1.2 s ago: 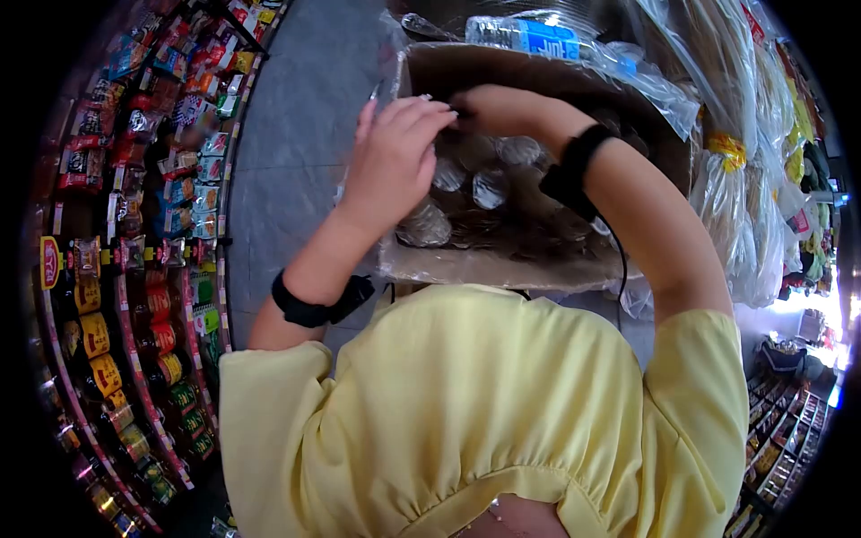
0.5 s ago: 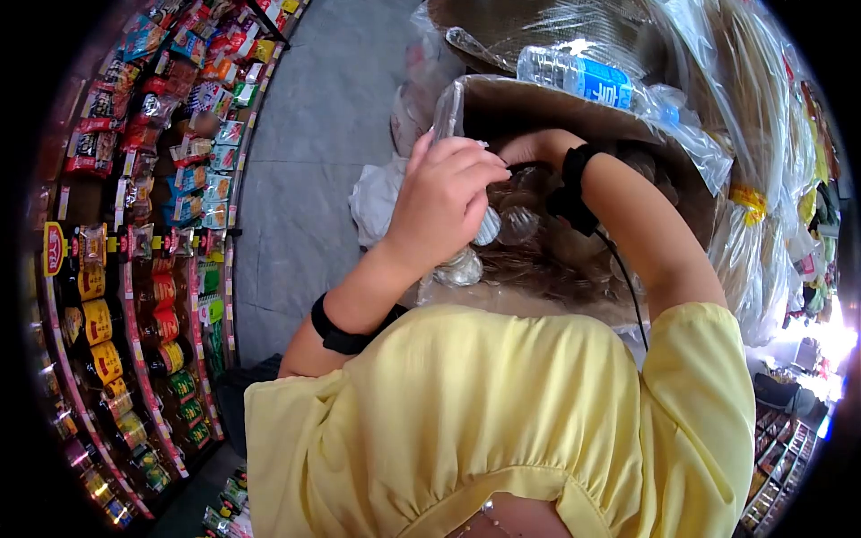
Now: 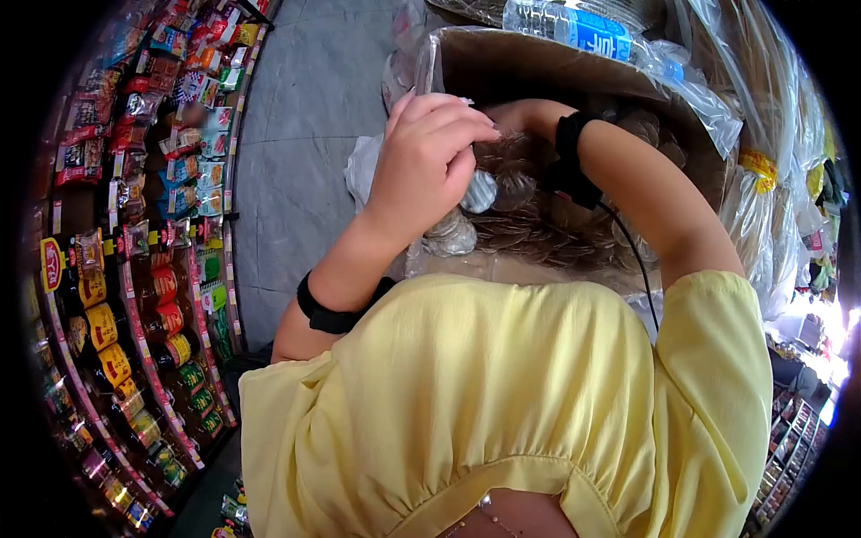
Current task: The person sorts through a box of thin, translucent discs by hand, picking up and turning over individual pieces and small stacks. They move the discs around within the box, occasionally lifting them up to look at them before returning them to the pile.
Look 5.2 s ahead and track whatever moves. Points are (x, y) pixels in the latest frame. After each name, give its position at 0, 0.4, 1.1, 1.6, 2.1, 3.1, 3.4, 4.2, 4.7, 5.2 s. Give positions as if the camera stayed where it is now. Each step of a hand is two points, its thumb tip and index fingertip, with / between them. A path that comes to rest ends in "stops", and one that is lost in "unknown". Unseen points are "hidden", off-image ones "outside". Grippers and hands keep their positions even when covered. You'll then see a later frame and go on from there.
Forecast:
small stack of translucent discs: hidden (517, 102) (650, 133) hidden hidden hidden hidden hidden hidden hidden
right hand: (476, 157)/(456, 147) (519, 122)/(506, 103) (662, 110)/(626, 116) (562, 131)/(559, 102) (480, 128)/(482, 127) (484, 160)/(489, 157) (482, 167)/(492, 164) (504, 172)/(518, 175) (507, 171)/(495, 162) (507, 184)/(500, 174)

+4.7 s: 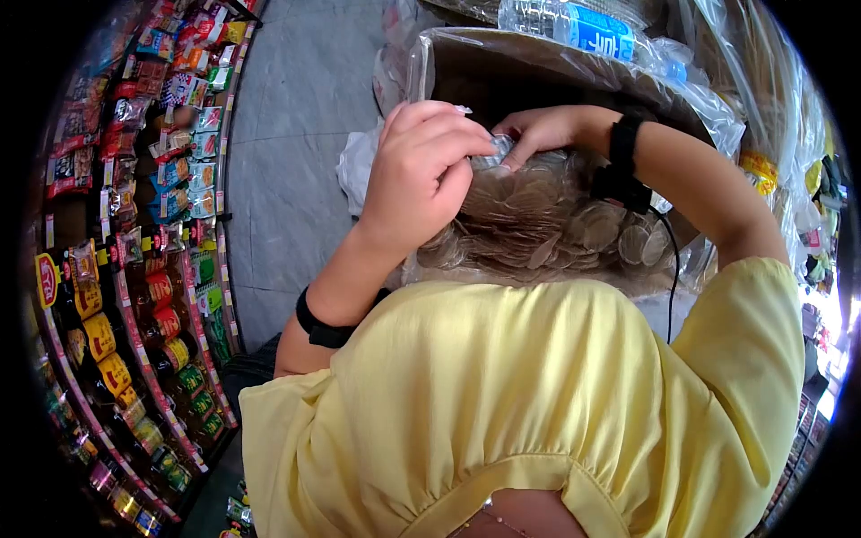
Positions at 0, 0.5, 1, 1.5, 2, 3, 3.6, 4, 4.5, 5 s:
fanned bunch of translucent discs: (495, 153) (494, 159) (515, 142) (607, 141) (641, 187) (622, 200) (610, 182) (608, 185) (590, 200) (623, 189)
left hand: (460, 153)/(483, 148) (462, 154)/(485, 150) (461, 154)/(484, 149) (463, 156)/(489, 148) (598, 174)/(587, 172) (609, 159)/(605, 144) (611, 161)/(596, 153) (618, 154)/(596, 144) (592, 189)/(582, 186) (589, 200)/(608, 177)
right hand: (503, 176)/(491, 164) (504, 188)/(496, 176) (528, 160)/(518, 127) (637, 175)/(632, 139) (665, 223)/(653, 186) (651, 214)/(640, 190) (652, 203)/(649, 191) (645, 201)/(643, 170) (605, 181)/(596, 188) (629, 225)/(650, 192)

